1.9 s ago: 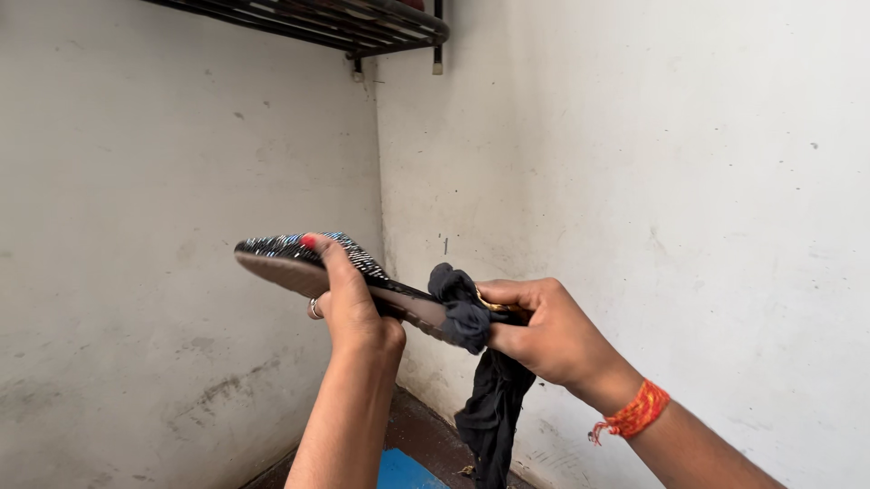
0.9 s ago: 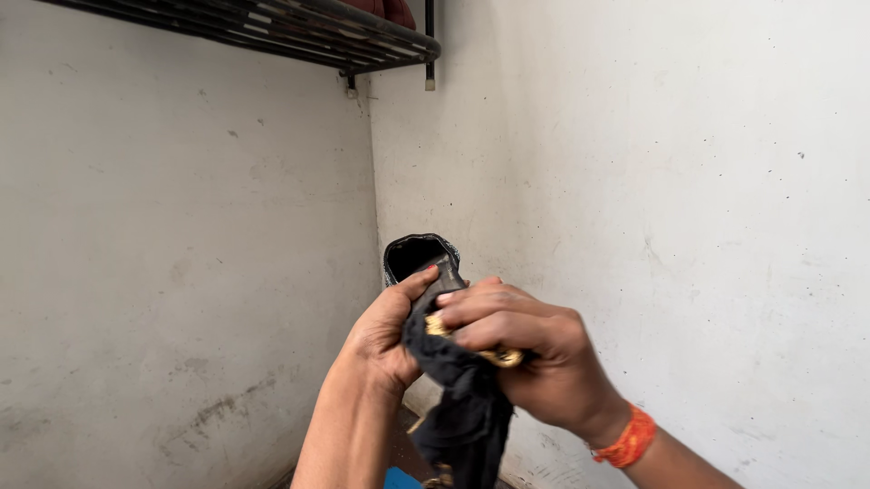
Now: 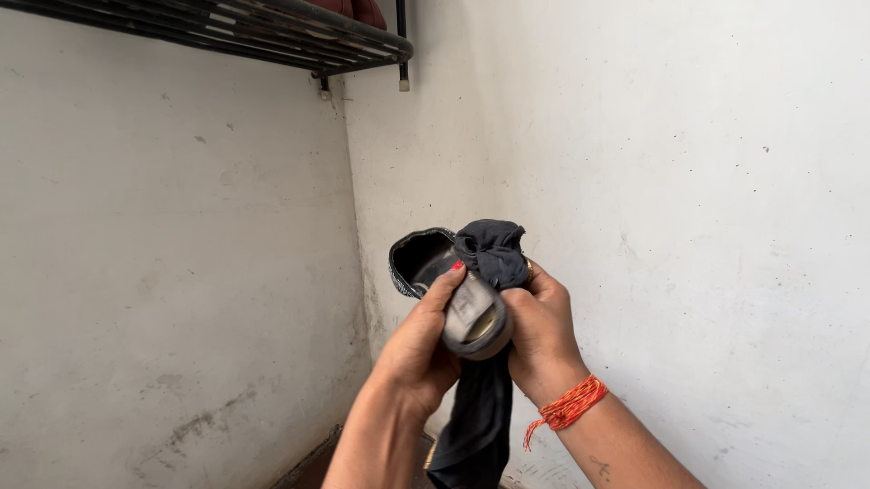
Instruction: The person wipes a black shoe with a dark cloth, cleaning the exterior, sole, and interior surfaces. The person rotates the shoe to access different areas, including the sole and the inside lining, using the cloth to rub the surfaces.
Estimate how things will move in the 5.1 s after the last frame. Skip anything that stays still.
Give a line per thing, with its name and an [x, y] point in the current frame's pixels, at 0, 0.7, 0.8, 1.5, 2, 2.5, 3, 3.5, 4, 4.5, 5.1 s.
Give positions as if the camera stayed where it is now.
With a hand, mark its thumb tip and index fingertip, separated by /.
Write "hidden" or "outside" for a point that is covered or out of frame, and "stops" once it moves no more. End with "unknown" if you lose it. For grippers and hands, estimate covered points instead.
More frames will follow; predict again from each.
black studded shoe with brown sole: [449, 288] [413, 295] [402, 296] [447, 282] [439, 281] [428, 310] [469, 337] [492, 350] [484, 324] [457, 313] [473, 321]
dark cloth with gold trim: [487, 356] [475, 373] [479, 384] [484, 367] [468, 382] [515, 348] [520, 413] [534, 415] [505, 345] [498, 352] [497, 345]
left hand: [454, 268]/[479, 284] [421, 293]/[448, 294] [414, 293]/[437, 292] [404, 279]/[462, 280] [403, 278]/[446, 300] [445, 293]/[430, 333] [468, 373]/[432, 317] [504, 379]/[452, 339] [492, 360]/[433, 309] [466, 315]/[395, 243] [455, 319]/[415, 230]
right hand: [496, 297]/[487, 270] [459, 338]/[460, 339] [456, 359]/[477, 365] [458, 318]/[438, 283] [477, 352]/[431, 285] [546, 307]/[509, 248] [486, 332]/[468, 307] [504, 303]/[502, 270] [505, 281]/[503, 279] [476, 290]/[462, 245] [471, 286]/[475, 257]

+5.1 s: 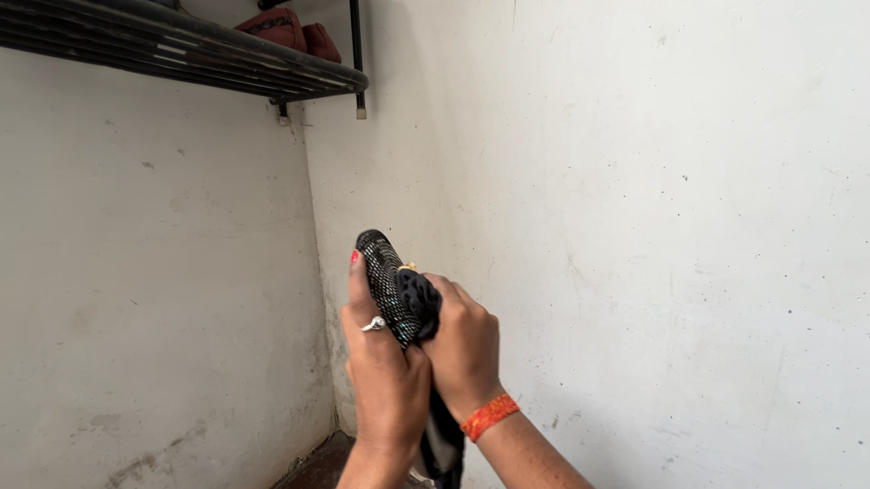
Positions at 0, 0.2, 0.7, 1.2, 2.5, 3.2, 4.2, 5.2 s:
black studded shoe with brown sole: [409, 342] [386, 332] [389, 333] [393, 351] [385, 325] [404, 358] [393, 363] [378, 361]
dark cloth with gold trim: [435, 364] [428, 373] [436, 356] [440, 373] [453, 410] [478, 355] [445, 405] [409, 405]
left hand: [395, 340]/[351, 257] [371, 340]/[327, 252] [388, 329]/[336, 251] [349, 334]/[280, 282] [367, 306]/[391, 311] [337, 305]/[432, 316] [345, 305]/[418, 337] [328, 294]/[383, 306]
right hand: [411, 307]/[415, 280] [417, 328]/[424, 323] [433, 332]/[425, 299] [415, 349]/[424, 325] [414, 375]/[415, 342] [466, 297]/[491, 267] [427, 345]/[379, 315] [385, 343]/[354, 305]

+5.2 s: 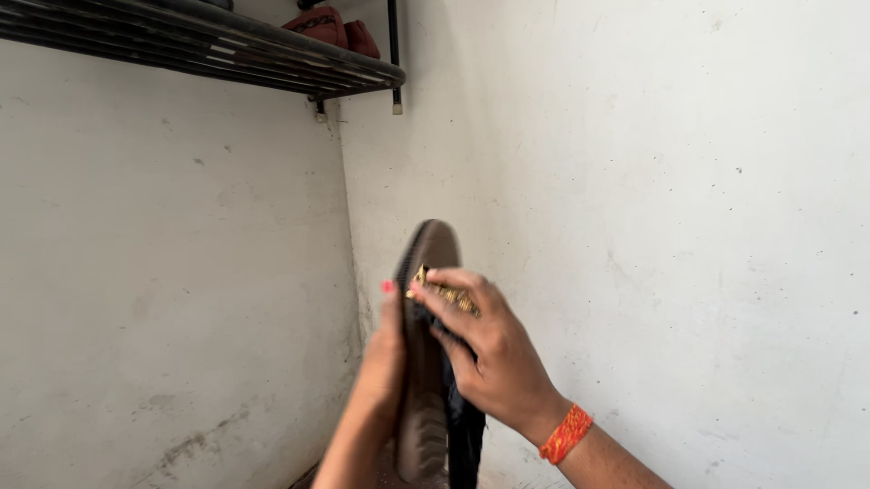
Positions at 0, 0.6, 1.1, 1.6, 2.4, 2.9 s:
black studded shoe with brown sole: [424, 350] [382, 339] [419, 343] [438, 351] [400, 349] [393, 353]
dark cloth with gold trim: [462, 394] [438, 450] [448, 401] [485, 364] [461, 407] [458, 417]
left hand: [378, 284]/[426, 298] [314, 293]/[394, 298] [374, 289]/[437, 304] [408, 299]/[458, 345] [353, 288]/[428, 305] [341, 289]/[411, 310]
right hand: [435, 333]/[407, 295] [417, 392]/[367, 374] [422, 338]/[392, 304] [485, 261]/[475, 230] [463, 324]/[416, 306] [443, 363]/[401, 349]

